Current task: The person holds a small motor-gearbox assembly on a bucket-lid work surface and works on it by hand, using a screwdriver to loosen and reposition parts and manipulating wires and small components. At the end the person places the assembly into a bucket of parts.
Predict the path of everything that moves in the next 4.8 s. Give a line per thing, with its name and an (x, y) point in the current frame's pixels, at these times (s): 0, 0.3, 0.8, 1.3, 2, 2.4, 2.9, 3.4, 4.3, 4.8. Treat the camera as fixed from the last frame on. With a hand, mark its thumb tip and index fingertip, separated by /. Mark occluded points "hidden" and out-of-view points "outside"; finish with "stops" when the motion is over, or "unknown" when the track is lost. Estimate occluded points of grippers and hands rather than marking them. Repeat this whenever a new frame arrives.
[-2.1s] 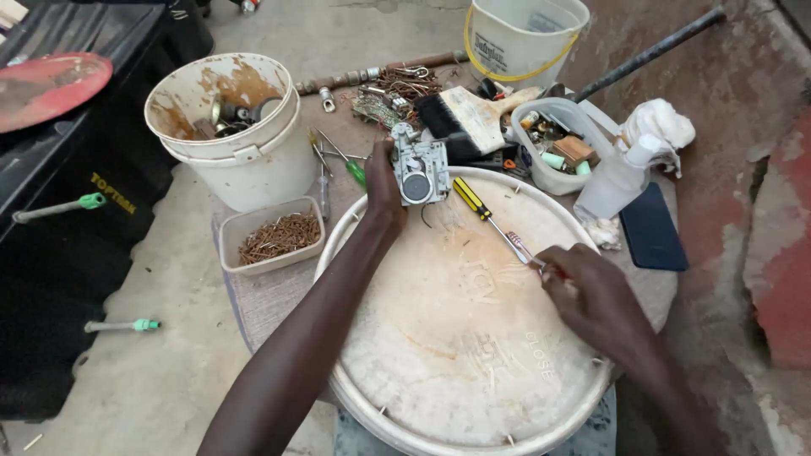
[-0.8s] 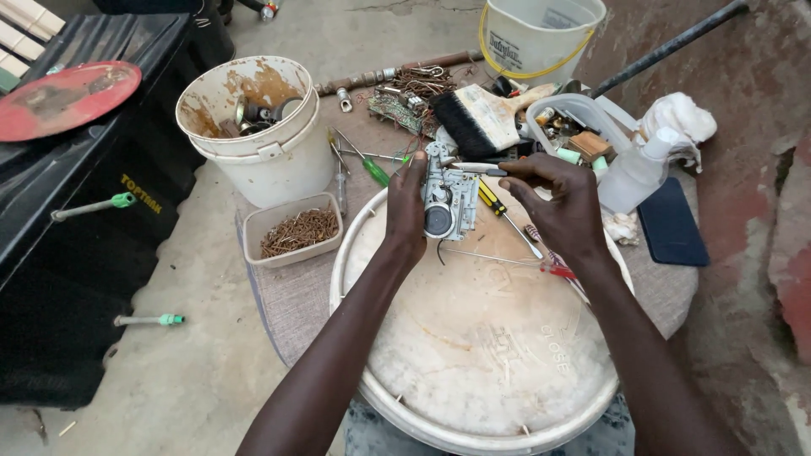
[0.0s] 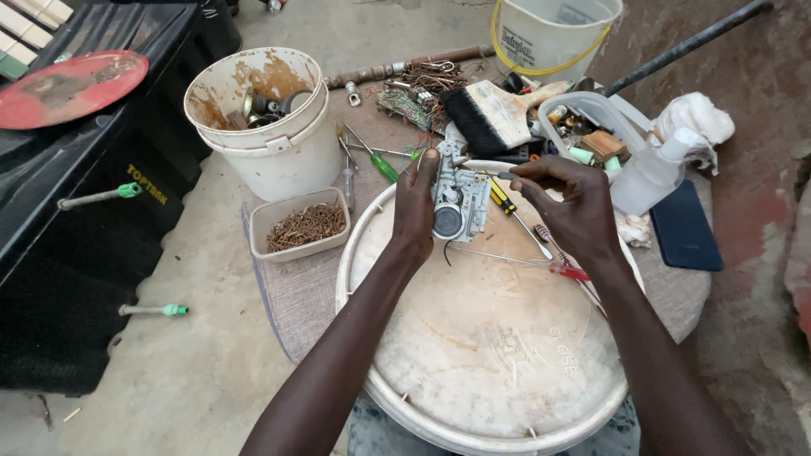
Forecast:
grey metal motor-gearbox assembly with wires: (459, 199) (459, 199) (459, 202) (461, 205) (457, 204) (457, 197) (459, 195) (458, 191) (455, 184) (452, 182)
left hand: (439, 151)/(447, 142) (439, 151)/(442, 144) (440, 153)/(454, 155) (443, 158)/(456, 158) (437, 154)/(448, 151) (433, 153)/(424, 135) (434, 153)/(436, 134) (438, 143)/(438, 126) (425, 147)/(440, 150) (418, 148)/(428, 135)
right hand: (512, 181)/(509, 167) (510, 188)/(510, 169) (506, 183)/(510, 161) (504, 187)/(502, 171) (498, 194)/(500, 173) (473, 193)/(483, 165) (468, 179)/(473, 164) (472, 171)/(472, 155) (482, 185)/(458, 169) (485, 187)/(458, 164)

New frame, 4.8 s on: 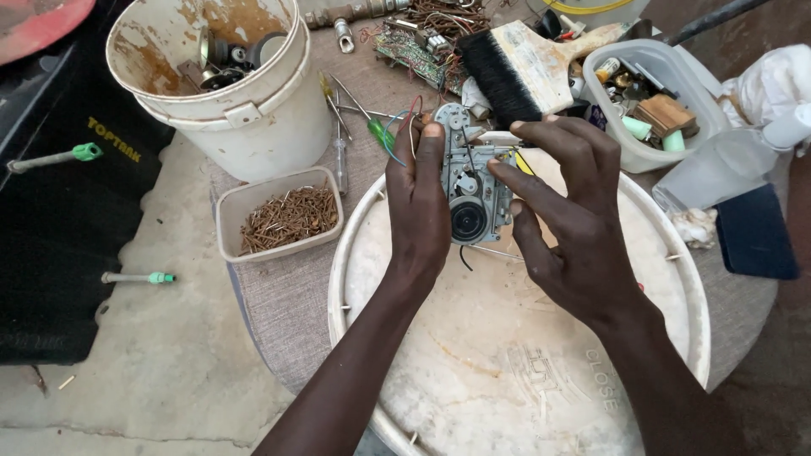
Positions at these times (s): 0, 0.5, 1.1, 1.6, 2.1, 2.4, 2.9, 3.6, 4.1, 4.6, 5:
left hand: (430, 129)/(442, 107) (420, 125)/(419, 97) (423, 126)/(439, 115) (422, 126)/(429, 105) (431, 132)/(421, 118) (435, 130)/(417, 114) (439, 128)/(431, 106) (436, 131)/(427, 108) (442, 132)/(463, 137) (441, 131)/(447, 100) (442, 132)/(459, 115)
right hand: (525, 193)/(489, 161) (533, 206)/(482, 160) (535, 206)/(478, 157) (523, 205)/(483, 161) (561, 155)/(546, 153) (555, 162)/(543, 151) (553, 162)/(548, 156) (549, 169)/(547, 163) (550, 168)/(548, 158) stops

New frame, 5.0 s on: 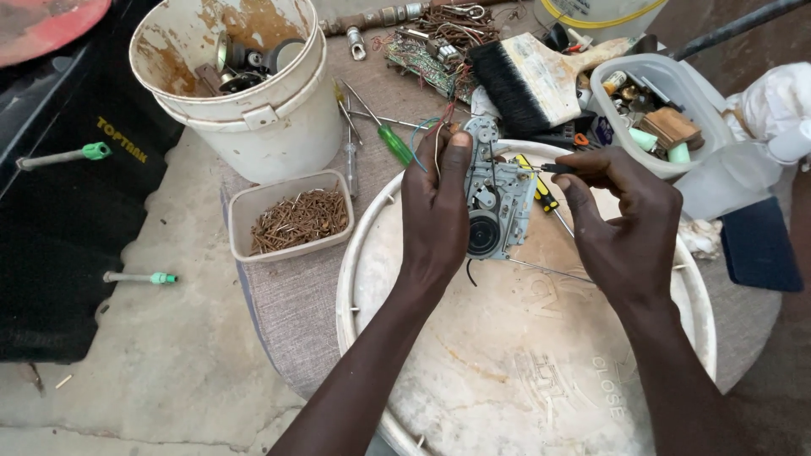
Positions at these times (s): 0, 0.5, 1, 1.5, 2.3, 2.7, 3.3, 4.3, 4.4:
grey metal motor-gearbox assembly with wires: (495, 195) (494, 196) (494, 195) (480, 189) (456, 185) (464, 182) (476, 184) stops
tiny metal spring: hidden hidden hidden hidden (526, 240) (524, 237) (571, 162) (579, 136) (577, 137)
left hand: (459, 137)/(475, 120) (458, 137)/(474, 134) (461, 137)/(468, 163) (439, 134)/(448, 117) (423, 142)/(425, 120) (422, 147)/(427, 124) (424, 137)/(447, 126) (431, 146)/(431, 103) (434, 148)/(431, 108)
right hand: (563, 173)/(561, 163) (559, 176)/(558, 170) (562, 175)/(557, 165) (594, 157)/(601, 144) (614, 192)/(600, 185) (538, 244)/(536, 242) (567, 172)/(575, 167) (581, 134)/(593, 127) (578, 135)/(590, 131)

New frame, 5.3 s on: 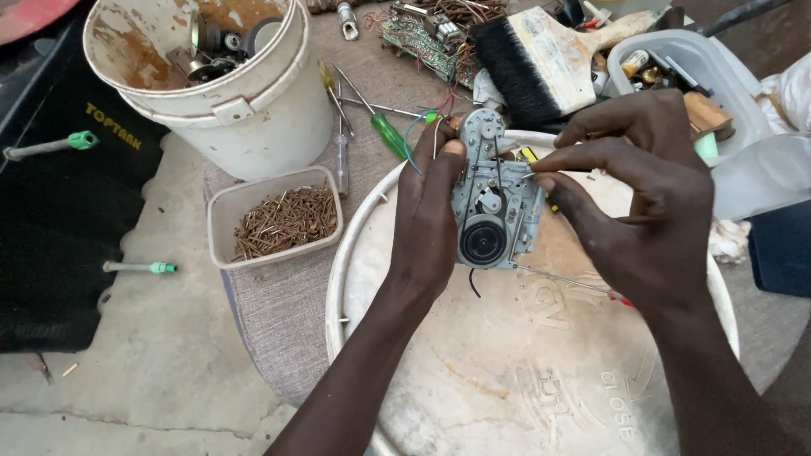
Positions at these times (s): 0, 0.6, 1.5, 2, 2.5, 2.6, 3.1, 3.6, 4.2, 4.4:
grey metal motor-gearbox assembly with wires: (495, 196) (500, 203) (508, 202) (513, 193) (510, 197) (509, 198) (507, 196) (506, 199) (503, 195) (502, 194)
tiny metal spring: (527, 176) (591, 136) (545, 173) (532, 184) hidden hidden hidden hidden hidden hidden
left hand: (458, 147)/(478, 138) (461, 150)/(484, 147) (478, 151)/(494, 133) (498, 159)/(502, 112) (493, 157)/(496, 111) (491, 156)/(497, 108) (489, 153)/(496, 109) (481, 151)/(503, 133) (488, 152)/(498, 108) (490, 151)/(496, 109)
right hand: (530, 166)/(535, 159) (599, 125)/(606, 126) (555, 166)/(559, 160) (534, 180)/(537, 170) (539, 179)/(535, 174) (534, 180)/(535, 174) (533, 178)/(531, 181) (529, 178)/(530, 183) (529, 181)/(527, 184) (528, 185)/(530, 187)

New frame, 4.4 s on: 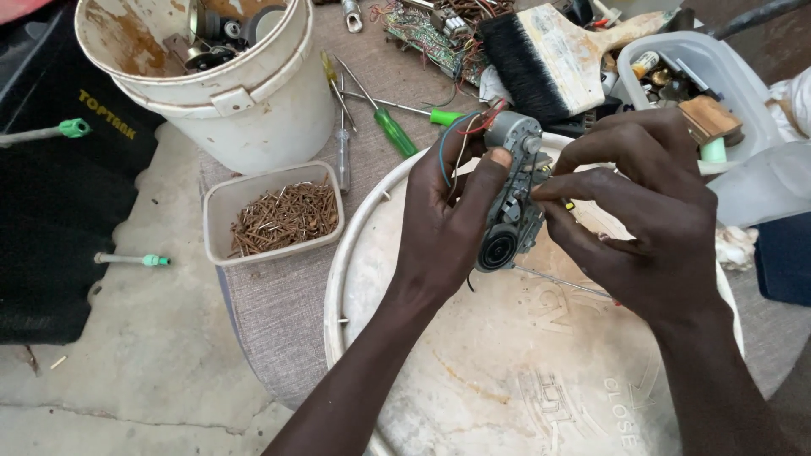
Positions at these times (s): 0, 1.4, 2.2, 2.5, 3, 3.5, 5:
grey metal motor-gearbox assembly with wires: (511, 195) (509, 203) (515, 207) (515, 207) (521, 214) (517, 221) (535, 202)
left hand: (501, 150)/(507, 107) (482, 145)/(475, 173) (541, 180)/(522, 136) (542, 181)/(529, 131) (540, 187)/(537, 134) (526, 190)/(550, 134) (564, 209)/(560, 132)
right hand: (538, 187)/(541, 189) (555, 170)/(567, 174) (583, 167)/(574, 154) (613, 146)/(607, 141) (639, 164)/(619, 165) (704, 182)/(634, 174) (667, 195)/(625, 187)

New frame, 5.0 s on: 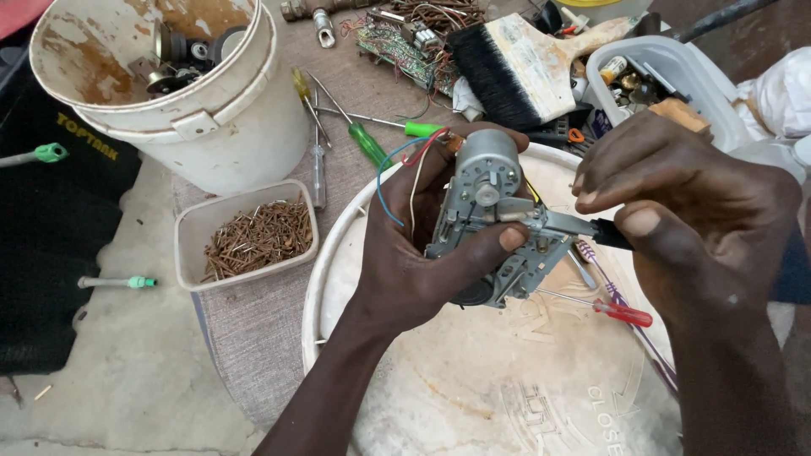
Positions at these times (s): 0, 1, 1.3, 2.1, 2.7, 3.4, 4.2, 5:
grey metal motor-gearbox assembly with wires: (494, 222) (485, 208) (491, 209) (504, 221) (484, 210) (484, 215) (471, 209) (472, 209)
left hand: (521, 229)/(516, 149) (508, 205)/(487, 133) (517, 206)/(494, 132) (518, 197)/(510, 134) (471, 167)/(466, 123) (473, 179)/(468, 118) (443, 167)/(455, 149) (444, 172)/(450, 128)
right hand: (624, 210)/(587, 201) (550, 218)/(562, 202) (546, 198)/(552, 181) (548, 199)/(556, 203) (543, 206)/(546, 199) (529, 200)/(539, 192) (533, 194)/(538, 187) (537, 191)/(546, 185)

